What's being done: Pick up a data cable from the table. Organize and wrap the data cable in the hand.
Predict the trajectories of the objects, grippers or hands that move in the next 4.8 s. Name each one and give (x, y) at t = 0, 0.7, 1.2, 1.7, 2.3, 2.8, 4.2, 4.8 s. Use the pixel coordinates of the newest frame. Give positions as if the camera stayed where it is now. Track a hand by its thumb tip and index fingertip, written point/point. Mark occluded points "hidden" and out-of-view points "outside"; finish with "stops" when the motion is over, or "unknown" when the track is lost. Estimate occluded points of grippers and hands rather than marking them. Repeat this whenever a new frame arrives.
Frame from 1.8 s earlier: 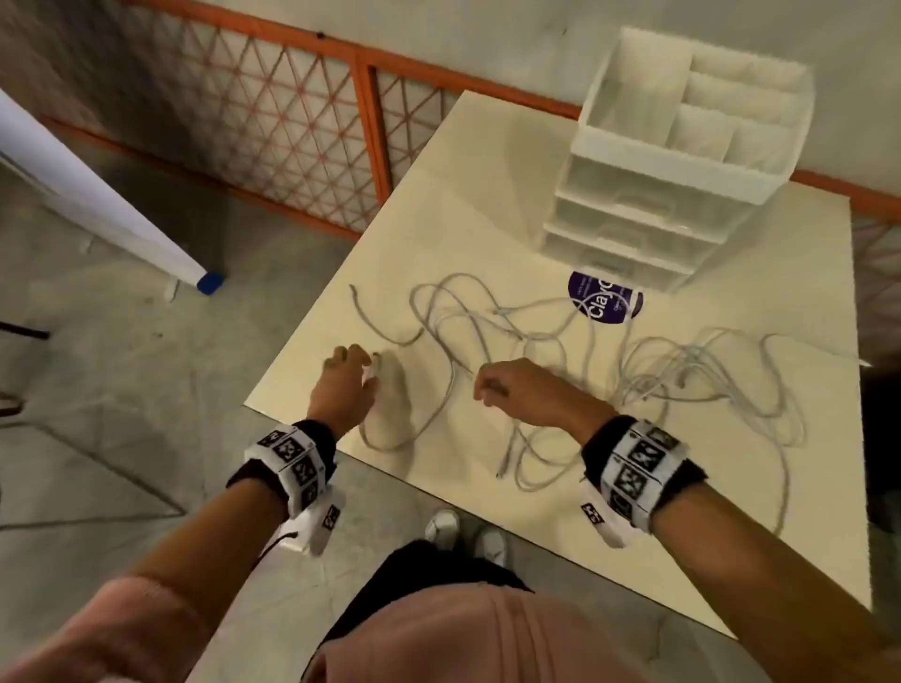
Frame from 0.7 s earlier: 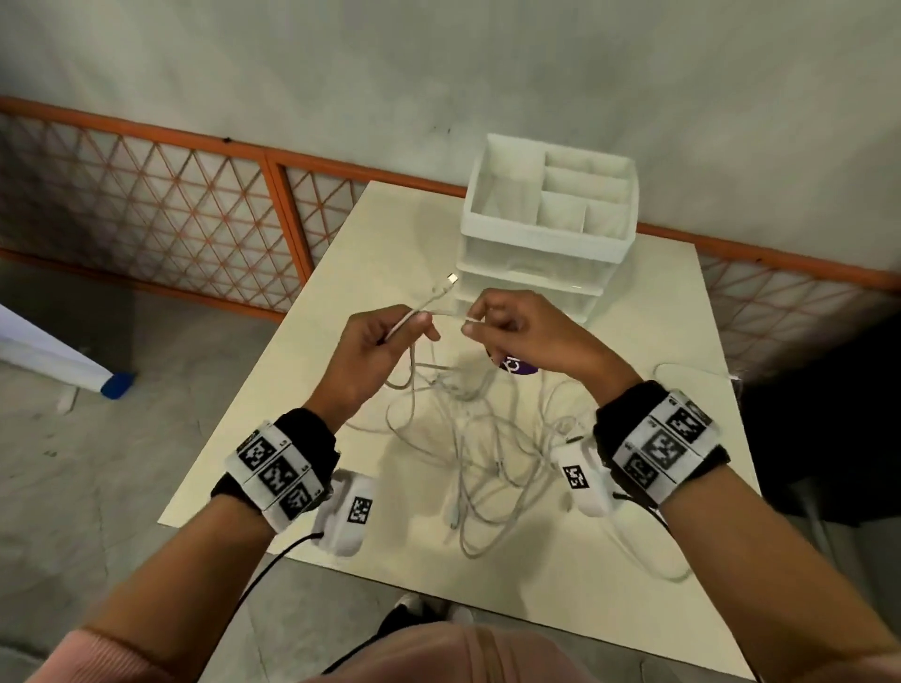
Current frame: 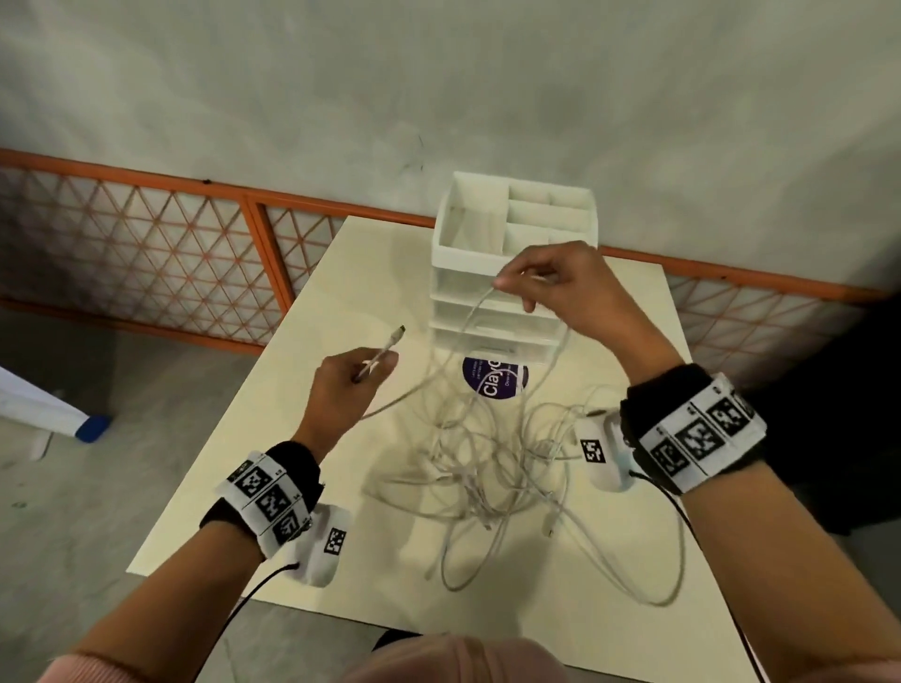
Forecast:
bunch of white data cables: (479, 430) (484, 437) (513, 431) (495, 435) (515, 465) (470, 487) (483, 420) (512, 435)
left hand: (391, 352)/(397, 361) (361, 287)/(367, 302) (376, 355)/(374, 360) (440, 327)/(465, 364) (419, 404)/(413, 439) (407, 451)/(405, 479) (326, 221)/(347, 247) (430, 291)/(430, 301)
right hand: (497, 278)/(497, 283) (507, 416)/(507, 427) (586, 202)/(565, 221) (486, 372)/(483, 384) (614, 492)/(631, 499) (466, 443)/(445, 444) (505, 419)/(524, 437) (528, 396)/(545, 412)

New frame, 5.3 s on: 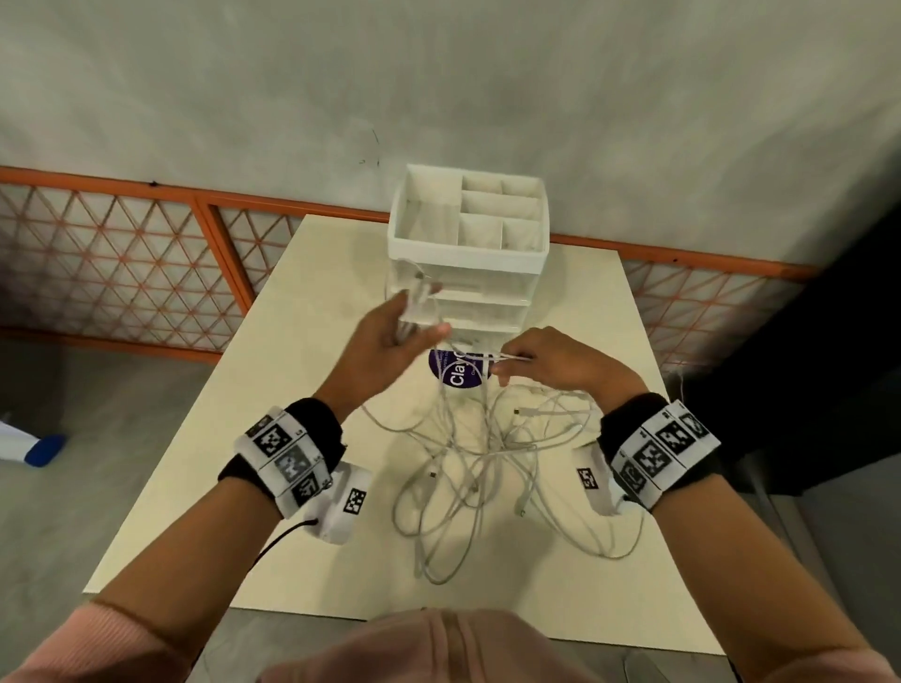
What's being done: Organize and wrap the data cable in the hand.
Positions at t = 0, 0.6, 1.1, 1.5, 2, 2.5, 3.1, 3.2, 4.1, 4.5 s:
bunch of white data cables: (472, 423) (482, 419) (478, 423) (458, 437) (444, 426) (435, 439) (439, 430) (442, 427) (415, 401) (436, 402)
left hand: (443, 323)/(441, 289) (398, 273)/(394, 303) (354, 345)/(336, 350) (461, 393)/(464, 350) (377, 329)/(357, 333) (372, 392)/(353, 389) (419, 381)/(399, 395) (433, 381)/(416, 394) (400, 293)/(415, 324) (355, 265)/(342, 298)
right hand: (490, 366)/(504, 381) (537, 392)/(539, 405) (554, 350)/(556, 365) (463, 370)/(472, 383) (464, 364)/(475, 373) (422, 506)/(425, 504) (439, 390)/(442, 365) (429, 375)/(436, 353) (362, 431)/(358, 432) (445, 391)/(456, 398)

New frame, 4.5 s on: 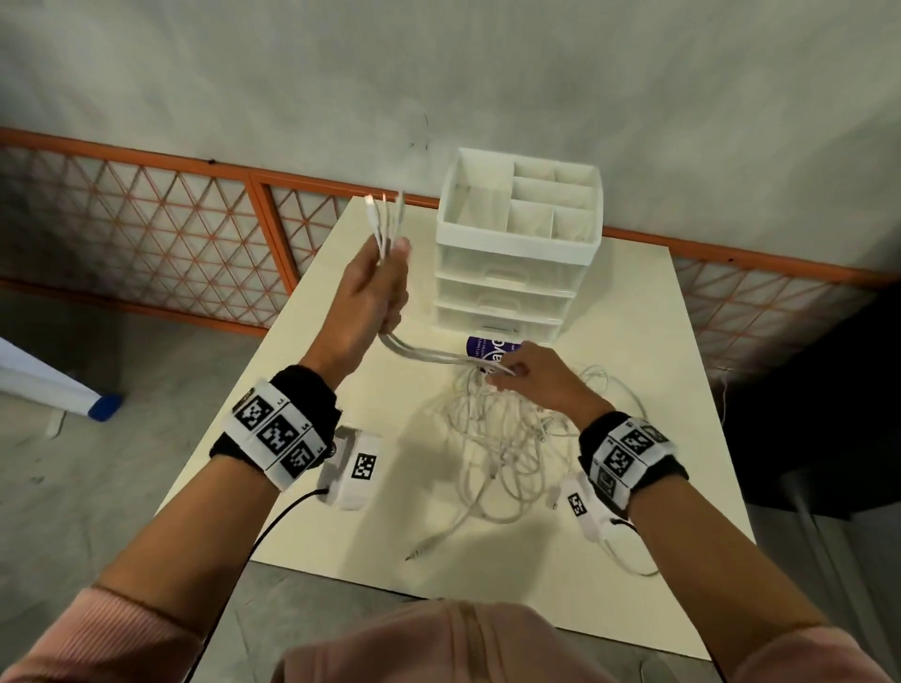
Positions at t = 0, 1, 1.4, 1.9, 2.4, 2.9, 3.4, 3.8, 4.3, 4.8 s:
bunch of white data cables: (479, 387) (516, 356) (516, 355) (519, 359) (524, 375) (525, 361) (523, 350) (520, 352) (525, 355) (519, 371)
left hand: (411, 245)/(397, 277) (422, 270)/(418, 292) (484, 308)/(475, 235) (495, 267)/(482, 259) (506, 343)/(504, 331) (481, 263)/(478, 259) (472, 233)/(471, 230) (504, 233)/(498, 232) (415, 183)/(411, 189) (415, 298)/(390, 285)
right hand: (485, 377)/(496, 385) (529, 327)/(535, 347) (510, 314)/(530, 339) (529, 351)/(553, 367) (500, 340)/(510, 366) (537, 335)/(528, 341) (521, 349)/(514, 340) (502, 330)/(493, 280) (541, 342)/(542, 364) (566, 309)/(560, 331)

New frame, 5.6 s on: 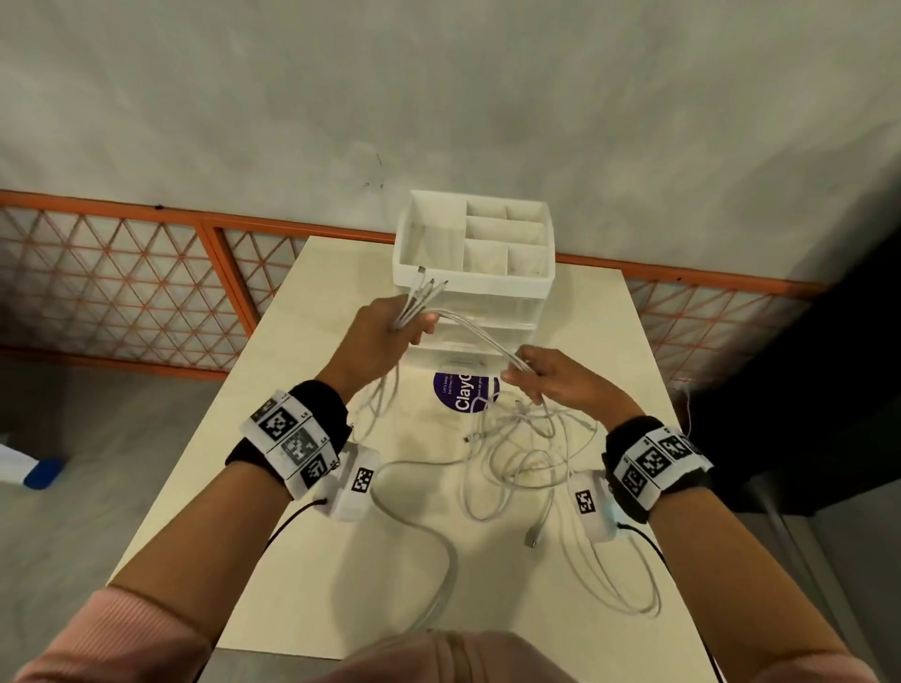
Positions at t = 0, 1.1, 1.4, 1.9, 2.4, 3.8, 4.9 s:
bunch of white data cables: (493, 401) (449, 409) (409, 418) (421, 463) (413, 470) (467, 429) (445, 427)
left hand: (434, 311)/(429, 332) (311, 331)/(301, 348) (278, 354)/(268, 368) (340, 413)/(328, 431) (384, 416)/(362, 403) (453, 369)/(444, 380) (365, 354)/(355, 363)
right hand: (501, 375)/(515, 380) (501, 358)/(496, 371) (457, 373)/(452, 368) (436, 604)/(426, 584) (452, 466)/(453, 457) (476, 359)/(479, 396) (559, 250)/(542, 272)

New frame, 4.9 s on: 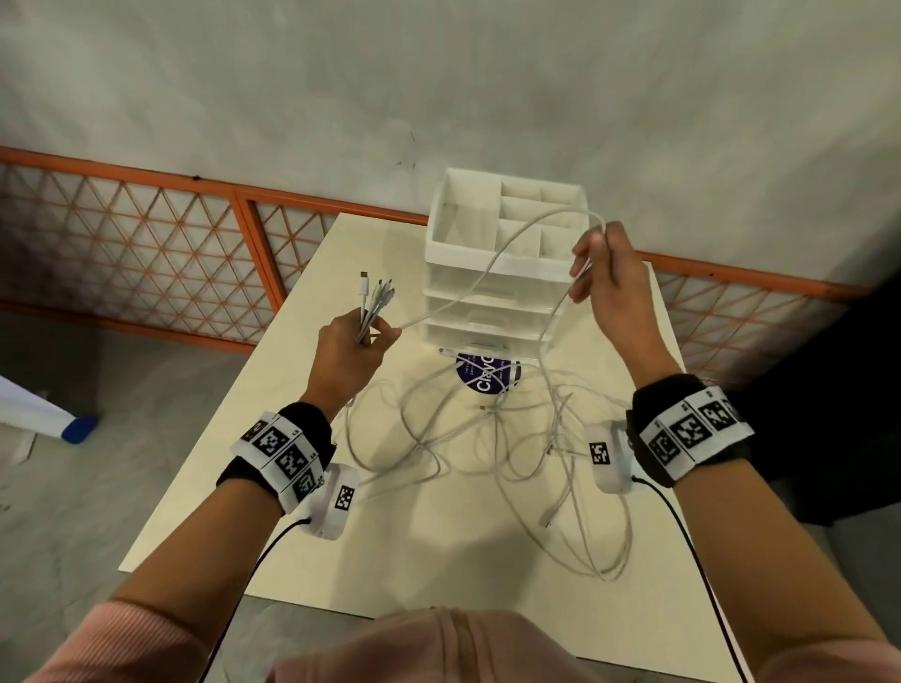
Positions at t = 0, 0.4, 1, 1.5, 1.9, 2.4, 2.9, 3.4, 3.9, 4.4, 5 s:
bunch of white data cables: (472, 401) (473, 402) (467, 395) (455, 399) (434, 375) (465, 368) (478, 326) (444, 253) (446, 326) (459, 292) (424, 250)
left hand: (396, 326)/(386, 334) (396, 314)/(384, 305) (406, 297)/(397, 325) (418, 302)/(403, 334) (436, 233)/(434, 274) (457, 347)/(440, 359) (400, 236)/(400, 255) (369, 321)/(363, 338) (443, 312)/(436, 283) (359, 219)/(371, 237) (319, 296)/(329, 309)
right hand: (599, 230)/(580, 252) (532, 264)/(527, 289) (532, 375)/(542, 395) (494, 345)/(500, 319) (405, 411)/(415, 410) (471, 334)/(478, 340) (469, 373)/(480, 374) (494, 236)/(489, 222) (451, 300)/(446, 299) (502, 369)/(508, 386) (498, 274)/(507, 282)

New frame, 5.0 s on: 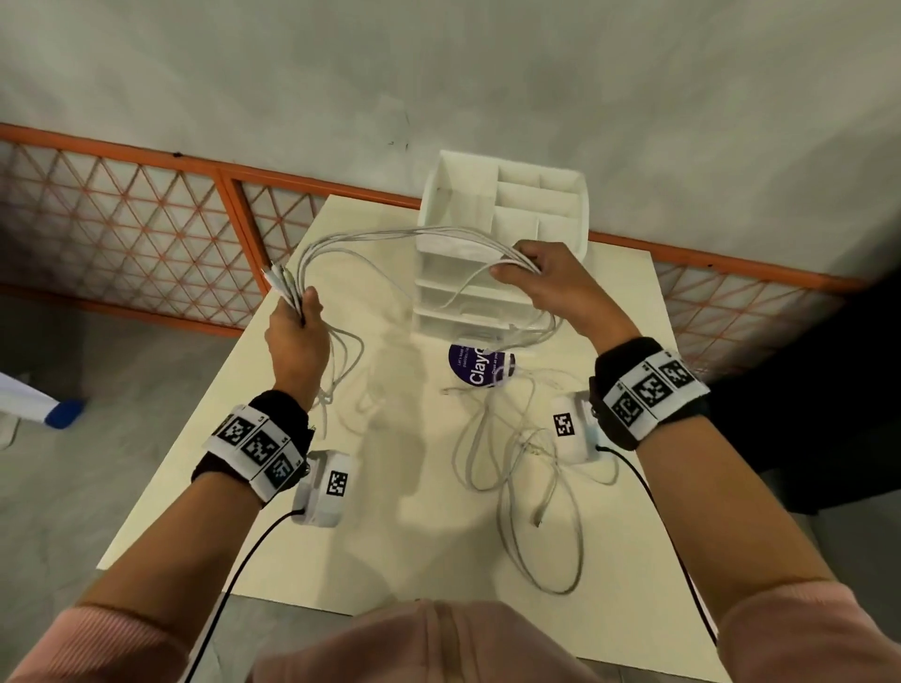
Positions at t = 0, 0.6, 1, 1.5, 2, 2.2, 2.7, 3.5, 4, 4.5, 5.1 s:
bunch of white data cables: (415, 239) (370, 344) (393, 388) (414, 388) (456, 390) (446, 398) (424, 377) (432, 366) (426, 372) (474, 381) (445, 374)
left hand: (303, 287)/(314, 300) (273, 291)/(274, 299) (355, 333)/(334, 328) (393, 362)/(376, 334) (462, 309)/(479, 331) (465, 326)/(465, 356) (348, 248)/(368, 270) (378, 252)/(379, 269) (376, 299)/(368, 305) (503, 356)/(505, 357) (441, 290)/(427, 276)
right hand: (493, 267)/(502, 275) (398, 417)/(400, 407) (477, 393)/(461, 382) (499, 365)/(495, 361) (467, 312)/(480, 289) (471, 301)/(480, 291) (512, 420)/(513, 435) (560, 427)/(553, 436) (579, 370)/(574, 380) (508, 388)/(497, 387) (544, 394)/(549, 389)

